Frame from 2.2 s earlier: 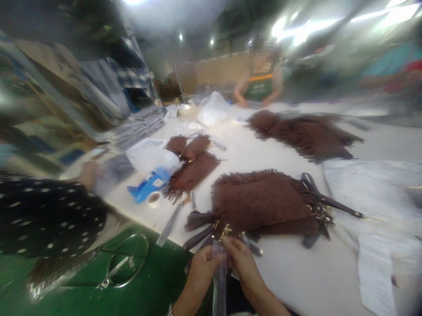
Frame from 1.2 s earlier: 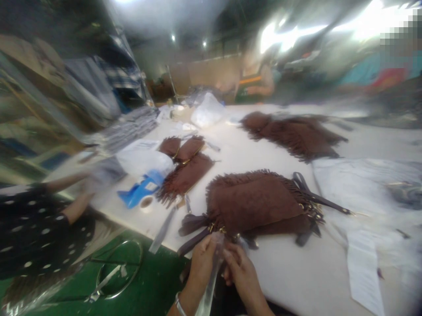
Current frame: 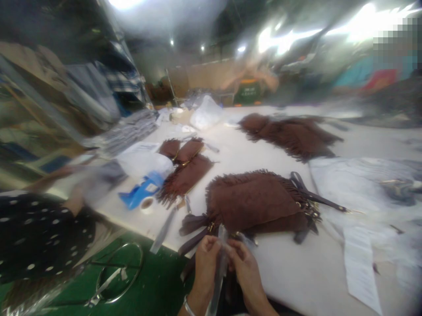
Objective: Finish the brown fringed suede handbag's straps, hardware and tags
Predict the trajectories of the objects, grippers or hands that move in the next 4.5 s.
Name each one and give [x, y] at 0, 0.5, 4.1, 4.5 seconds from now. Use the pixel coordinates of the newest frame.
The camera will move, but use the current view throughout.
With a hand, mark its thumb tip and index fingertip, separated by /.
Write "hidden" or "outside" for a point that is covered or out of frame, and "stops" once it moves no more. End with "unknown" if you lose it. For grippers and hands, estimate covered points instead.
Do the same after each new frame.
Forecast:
long clear plastic strap sleeve: [218, 270] [223, 248] [212, 284] [206, 281]
right hand: [225, 246]/[225, 244] [226, 245]/[225, 248] [294, 265]/[289, 262] [222, 245]/[215, 253]

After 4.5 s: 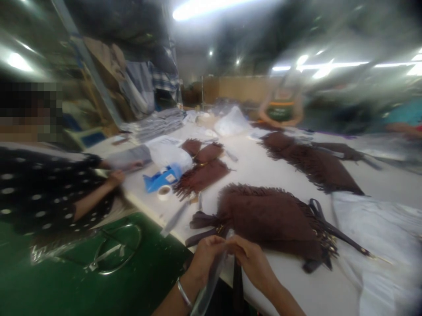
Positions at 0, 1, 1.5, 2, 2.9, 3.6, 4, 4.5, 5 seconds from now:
long clear plastic strap sleeve: [214, 274] [217, 274] [221, 267] [225, 261] [220, 276] [222, 270] [227, 261] [221, 273] [227, 255]
left hand: [228, 246]/[228, 246] [227, 254]/[227, 248] unknown
right hand: [234, 246]/[226, 251] [230, 244]/[229, 229] unknown

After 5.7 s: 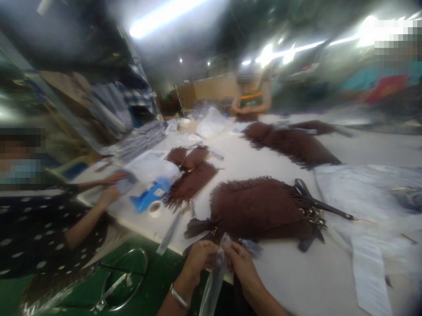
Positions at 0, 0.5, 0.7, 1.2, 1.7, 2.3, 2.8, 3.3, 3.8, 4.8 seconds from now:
brown fringed suede handbag: [255, 207] [255, 207] [255, 207] [255, 207] [255, 207] [258, 215] [203, 181] [191, 182] stops
brown fringed suede handbag: hidden hidden hidden hidden hidden hidden [274, 203] [255, 207] [266, 211] [254, 205]
long clear plastic strap sleeve: [214, 281] [219, 284] [219, 283] [213, 280] [211, 276] [239, 265] [182, 247] [179, 237] [177, 230] [177, 230]
left hand: [219, 249]/[218, 253] [223, 252]/[226, 258] [224, 254]/[226, 258] [226, 255]/[226, 258] [223, 249]/[226, 255] [237, 278]/[241, 277] [195, 221]/[203, 219] unknown
right hand: [223, 244]/[226, 255] [225, 245]/[224, 252] [225, 245]/[224, 252] [226, 245]/[227, 255] [226, 244]/[225, 255] [273, 229]/[272, 230] [216, 180]/[218, 180] [264, 240]/[260, 234] [274, 237]/[264, 229] [237, 208]/[233, 194]

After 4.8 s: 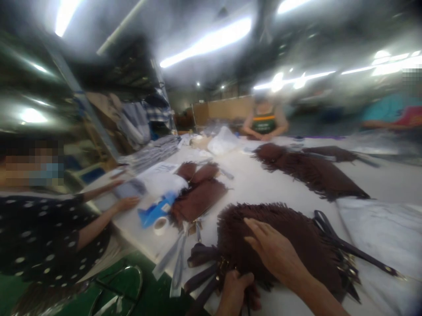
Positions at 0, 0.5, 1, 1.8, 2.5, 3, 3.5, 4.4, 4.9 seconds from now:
brown fringed suede handbag: [199, 200] [196, 195] [131, 195] stops
brown fringed suede handbag: [270, 241] [267, 231] [264, 223] [271, 249] [273, 248] [274, 248] [281, 250] [270, 244] [270, 244]
right hand: [249, 239]/[245, 222] [190, 204]/[191, 196] [214, 202]/[215, 198] outside outside outside outside outside outside

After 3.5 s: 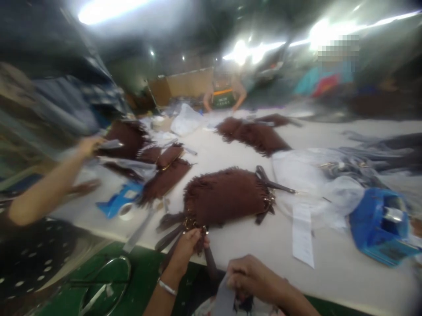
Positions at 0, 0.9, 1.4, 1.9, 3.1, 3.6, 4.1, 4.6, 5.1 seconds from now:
small clear plastic sleeve: [224, 294] [198, 256] [201, 262] [204, 268] [181, 261] [181, 263] [188, 259] [197, 252] [202, 248]
left hand: [202, 231]/[205, 234] [196, 254]/[198, 253] unknown
right hand: [233, 278]/[234, 286] [203, 249]/[203, 254] [207, 260]/[206, 259] [207, 257]/[211, 265] [191, 232]/[198, 241] [191, 233]/[198, 242] [191, 234]/[200, 242] [199, 241]/[203, 249] [205, 236]/[209, 245]

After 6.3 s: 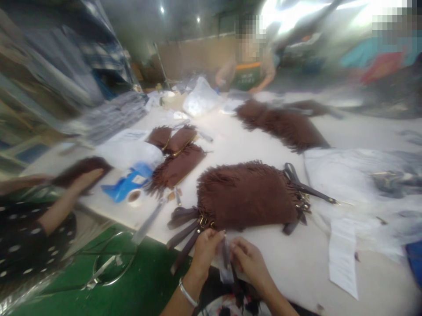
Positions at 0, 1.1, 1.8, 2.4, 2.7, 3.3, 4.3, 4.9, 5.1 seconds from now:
small clear plastic sleeve: [226, 262] [223, 276] [215, 280] [208, 256] [209, 249] [211, 251] [202, 269] [214, 265] [215, 265]
left hand: [224, 232]/[220, 240] [222, 252]/[221, 256] [218, 277]/[215, 261] [205, 268]/[205, 247] [207, 252]/[205, 233] [213, 253]/[211, 262] [206, 267]/[197, 274] [217, 259]/[218, 260] [216, 255]/[217, 262]
right hand: [231, 244]/[232, 254] [228, 254]/[227, 259] [214, 239]/[219, 245] [217, 239]/[219, 244] [214, 254]/[214, 248] [217, 249]/[219, 253] [211, 240]/[214, 241] [219, 242]/[221, 248] [221, 247]/[221, 249]

